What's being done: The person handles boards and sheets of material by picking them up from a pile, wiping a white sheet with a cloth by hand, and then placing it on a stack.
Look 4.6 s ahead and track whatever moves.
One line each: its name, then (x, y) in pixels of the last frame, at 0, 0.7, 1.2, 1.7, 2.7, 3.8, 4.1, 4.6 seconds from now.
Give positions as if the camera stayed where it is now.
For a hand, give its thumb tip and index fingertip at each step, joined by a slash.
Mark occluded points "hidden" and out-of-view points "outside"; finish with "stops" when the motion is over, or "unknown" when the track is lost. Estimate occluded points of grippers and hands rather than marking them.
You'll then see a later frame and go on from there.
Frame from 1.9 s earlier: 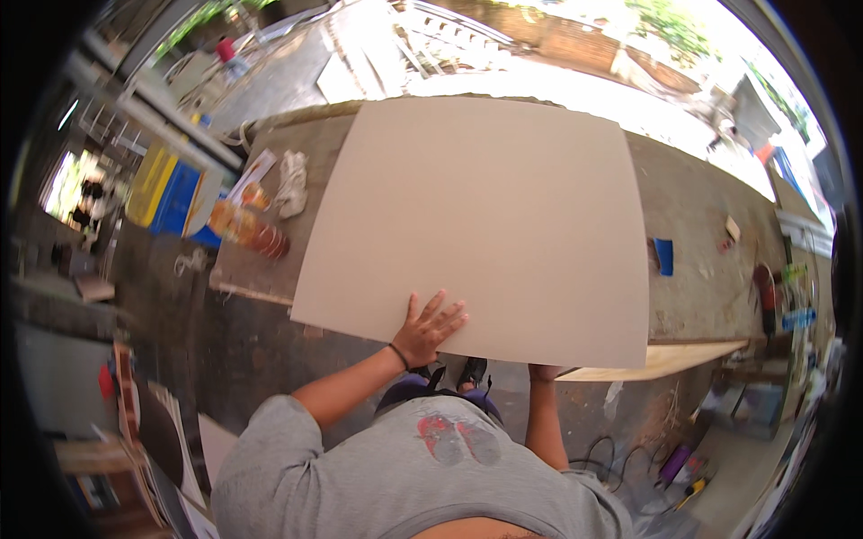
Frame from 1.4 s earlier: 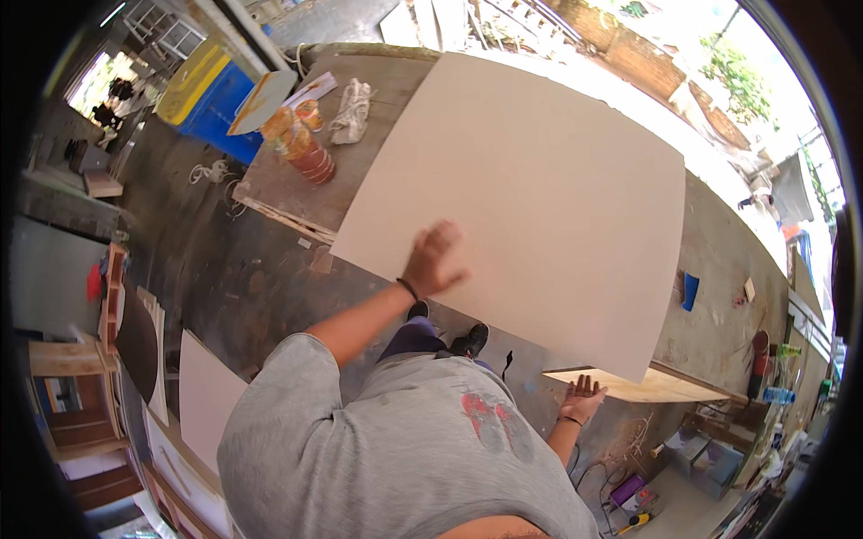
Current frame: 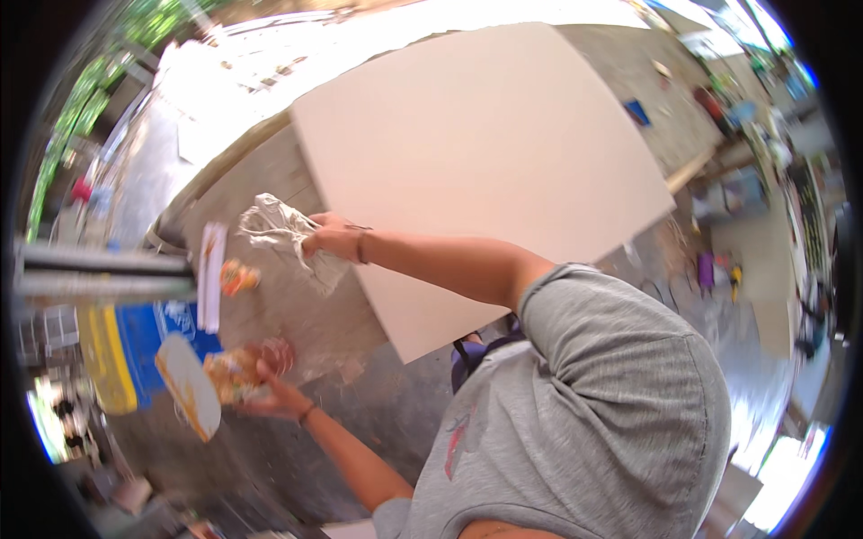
large white sheet: (472, 168) (498, 176) (519, 169) (519, 169) (512, 193) (508, 196) (506, 182) (467, 177)
white cloth rag: (290, 236) (635, 175) (576, 233) (593, 256) (639, 201) (623, 206) (590, 217) (527, 259)
left hand: (263, 365)/(236, 391) (500, 304)/(509, 264) (524, 297)/(515, 254) (567, 254)/(589, 235) (507, 290)/(502, 285) (485, 313)/(477, 306) (491, 334)/(494, 296) (506, 318)/(518, 278)
right hand: (311, 256)/(304, 223) (644, 196)/(643, 178) (584, 256)/(565, 233) (628, 283)/(613, 236) (640, 204)/(630, 206) (626, 200)/(616, 205) (593, 206)/(583, 216) (531, 241)/(519, 251)

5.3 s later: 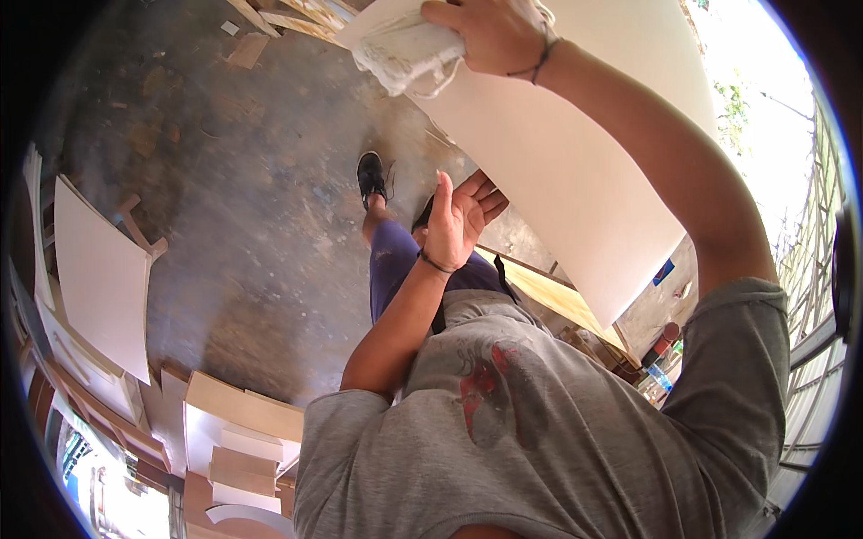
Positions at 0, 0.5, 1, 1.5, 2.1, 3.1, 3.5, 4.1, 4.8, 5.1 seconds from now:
large white sheet: (600, 115) (598, 97) (598, 97) (588, 115) (589, 127) (604, 109) (607, 109) (589, 117) (593, 102) (601, 96)
white cloth rag: (425, 40) outside (524, 108) (601, 254) (590, 297) (690, 168) (703, 146) (705, 193) (632, 224) (682, 145)
left hand: (435, 172)/(502, 165) (341, 114)/(389, 99) outside outside outside outside outside outside outside outside
right hand: (452, 31)/(440, 19) outside (531, 131)/(535, 89) (599, 265)/(614, 251) (584, 312)/(603, 291) (690, 178)/(702, 170) (702, 158)/(711, 154) (696, 212)/(712, 201) (632, 238)/(647, 211) (682, 158)/(693, 144)

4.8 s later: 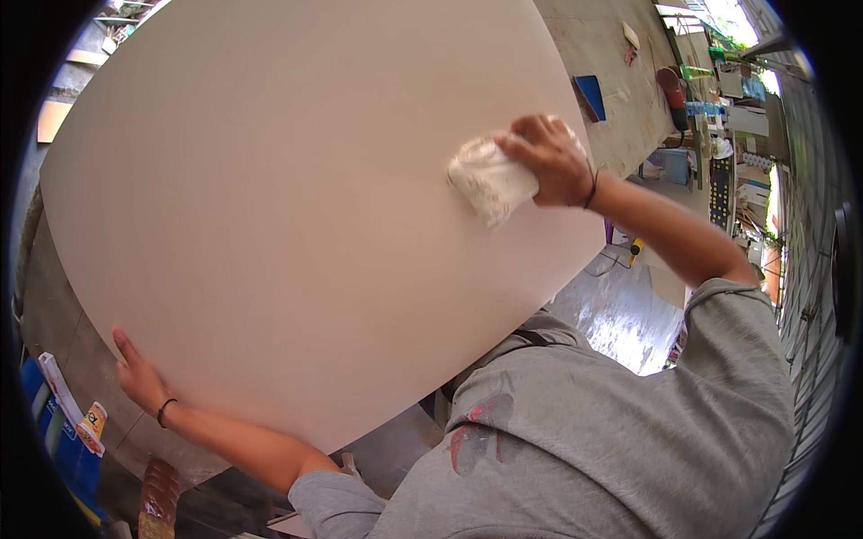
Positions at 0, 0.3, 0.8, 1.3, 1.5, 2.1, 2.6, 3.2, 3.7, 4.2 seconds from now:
large white sheet: (310, 189) (297, 165) (287, 152) (317, 217) (314, 219) (263, 223) (248, 188) (300, 240) (278, 256) (247, 242)
white cloth rag: (504, 172) outside outside (536, 286) (526, 292) (321, 22) outside (478, 338) (434, 302) (272, 65)
left hand: (116, 331)/(135, 352) (121, 337)/(142, 360) (124, 334)/(144, 359) (118, 307)/(127, 333) (116, 304)/(128, 331) (124, 326)/(142, 356) (129, 323)/(143, 348) (126, 294)/(127, 315) (129, 310)/(140, 335) (130, 319)/(144, 344)
right hand: (524, 173)/(496, 140) (431, 7)/outside outside (552, 291)/(524, 274) (538, 298)/(514, 276) (346, 33)/(329, 2) outside (503, 340)/(466, 314) (464, 304)/(410, 279) (298, 65)/(259, 32)

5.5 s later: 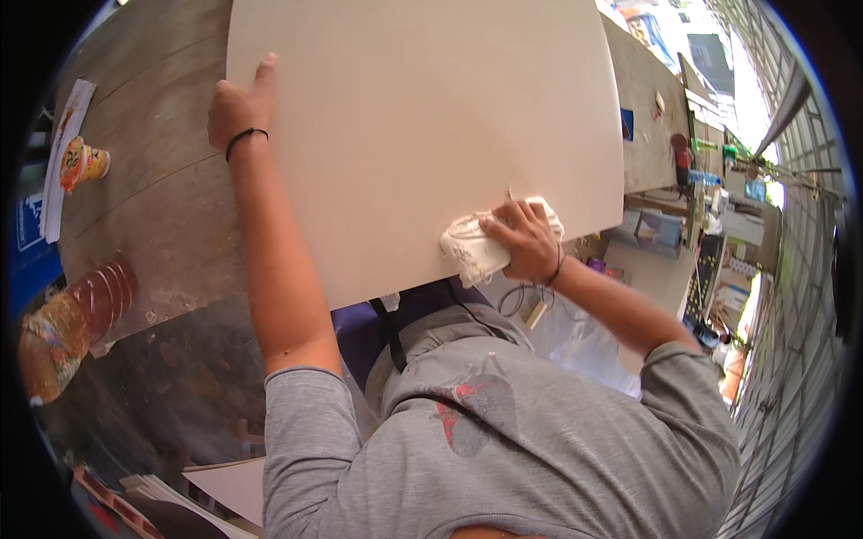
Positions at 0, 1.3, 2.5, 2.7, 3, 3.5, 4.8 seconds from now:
large white sheet: (431, 108) (402, 56) (420, 136) (415, 134) (411, 150) (389, 88) (423, 123)
white cloth rag: (491, 240) outside (419, 277) (407, 267) (377, 134) outside (393, 282)
left hand: (274, 59)/(232, 93) (274, 86)/(244, 118) (280, 79)/(255, 111) (281, 81)/(255, 117) (284, 87)/(255, 123) (280, 97)/(252, 135) (239, 156)/(264, 160)
right hand: (503, 252)/(484, 225) outside (428, 295)/(400, 263) (422, 282)/(388, 254) (391, 146)/(363, 107) outside (408, 288)/(369, 271)

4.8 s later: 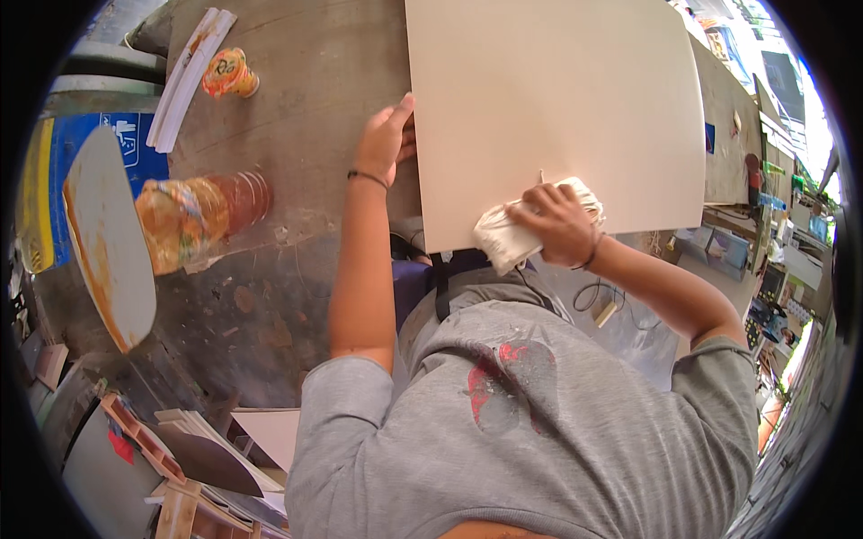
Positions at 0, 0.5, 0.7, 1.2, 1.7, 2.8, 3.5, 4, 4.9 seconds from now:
large white sheet: (566, 101) (562, 116) (562, 109) (568, 114) (568, 105) (559, 98) (548, 68) (535, 57) (541, 67)
white cloth rag: (529, 225) (442, 148) (486, 223) (449, 119) (463, 155) (443, 22) outside outside outside
left hand: (409, 96)/(423, 106) (353, 143)/(428, 144) (377, 175)/(443, 190) (392, 201)/(445, 205) (421, 206)/(448, 205) (457, 174)/(429, 178) (458, 184)/(430, 187) (457, 185)/(430, 191) (434, 182)/(411, 197)
right hand: (538, 233)/(512, 212) (455, 157)/(426, 129) (495, 234)/(474, 203) (456, 124)/(452, 104) (479, 160)/(465, 141) (452, 28)/(447, 10) outside outside outside

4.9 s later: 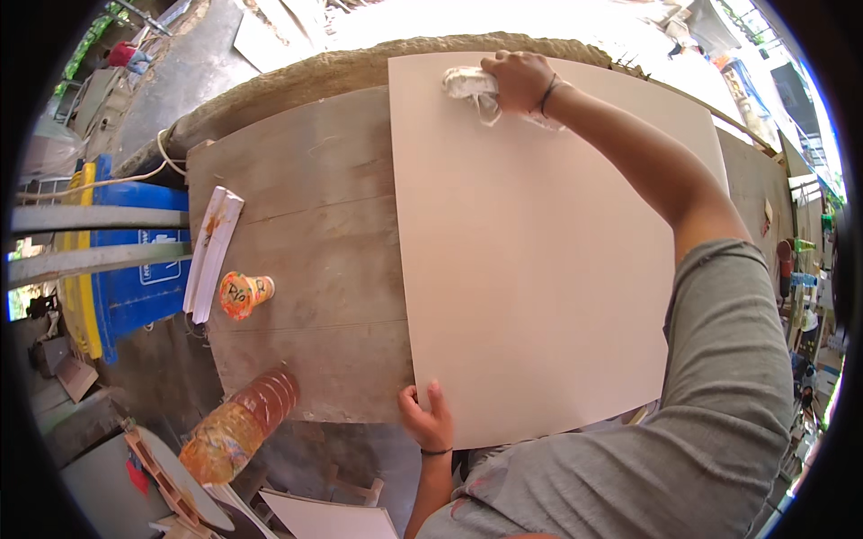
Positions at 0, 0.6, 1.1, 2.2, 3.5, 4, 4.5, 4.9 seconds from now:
large white sheet: (553, 243) (562, 229) (590, 242) (599, 227) (597, 239) (618, 415) outside outside
white cloth rag: (483, 88) (445, 83) (322, 273) (289, 300) (289, 300) (289, 300) hidden hidden
left hand: (437, 383)/(418, 390) (430, 393)/(419, 401) (418, 393)/(416, 395) (367, 255)/(349, 280) (409, 303)/(397, 333) (420, 498)/(408, 472) outside outside
right hand: (496, 98)/(491, 77) (450, 86)/(428, 70) (346, 300)/(309, 277) (701, 211)/(707, 214) (731, 219)/(723, 213) unknown

